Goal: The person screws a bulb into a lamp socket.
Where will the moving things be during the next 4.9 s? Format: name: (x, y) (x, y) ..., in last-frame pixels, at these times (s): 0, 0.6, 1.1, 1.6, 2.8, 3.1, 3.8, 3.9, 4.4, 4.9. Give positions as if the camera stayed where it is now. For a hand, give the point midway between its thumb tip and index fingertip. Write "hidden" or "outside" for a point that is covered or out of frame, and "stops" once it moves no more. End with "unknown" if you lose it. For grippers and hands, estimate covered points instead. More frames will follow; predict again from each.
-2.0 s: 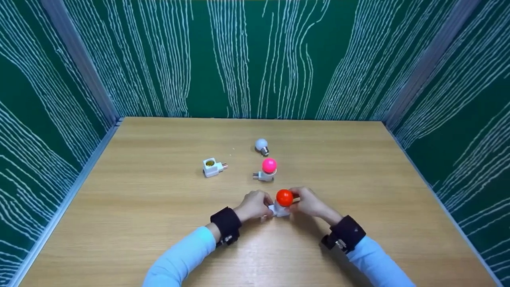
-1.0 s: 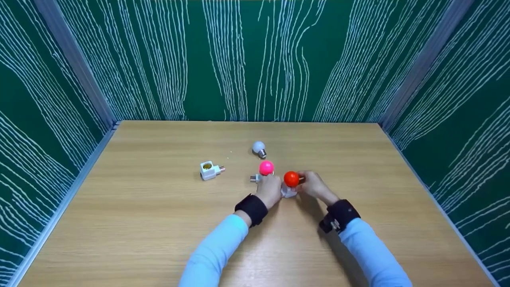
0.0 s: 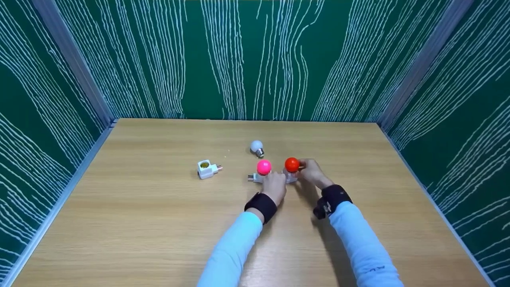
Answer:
white plug-in lamp socket: (206, 169) (206, 169) (207, 167) (217, 174) (243, 200) (248, 196) (251, 211) (251, 209) (254, 200) (255, 202)
left hand: (291, 181) (271, 182) (215, 165) (226, 173) (253, 193) (257, 191) (261, 203) stops
right hand: (304, 169) (302, 162) (251, 175) (248, 175) (258, 198) (264, 196) (264, 203) (265, 202) (268, 195) (269, 195)

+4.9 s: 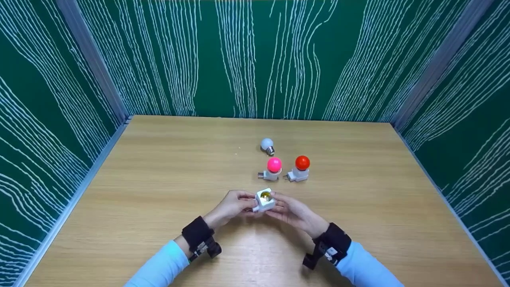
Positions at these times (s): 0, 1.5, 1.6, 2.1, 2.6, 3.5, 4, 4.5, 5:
white plug-in lamp socket: (265, 199) (260, 196) (260, 197) (265, 200) (261, 199) (269, 199) (271, 193) stops
white light bulb: (267, 145) (267, 145) (267, 145) (267, 145) (266, 145) (267, 117) (274, 135) (274, 167) (273, 173)
left hand: (268, 199) (260, 194) (261, 195) (264, 197) (261, 197) (269, 196) (271, 191) (272, 188) (274, 187)
right hand: (279, 193) (285, 133) (283, 130) (276, 135) (274, 141) (274, 117) (282, 136) (283, 167) (281, 174)

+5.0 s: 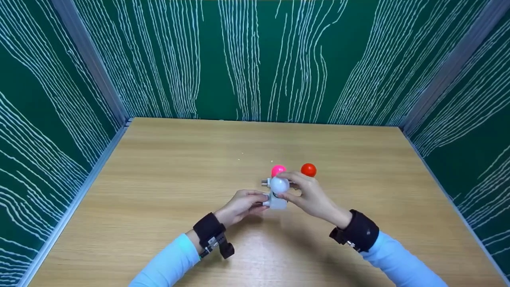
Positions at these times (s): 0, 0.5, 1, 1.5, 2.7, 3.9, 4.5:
white light bulb: (279, 186) (279, 188) (279, 190) (279, 191) (277, 197) stops

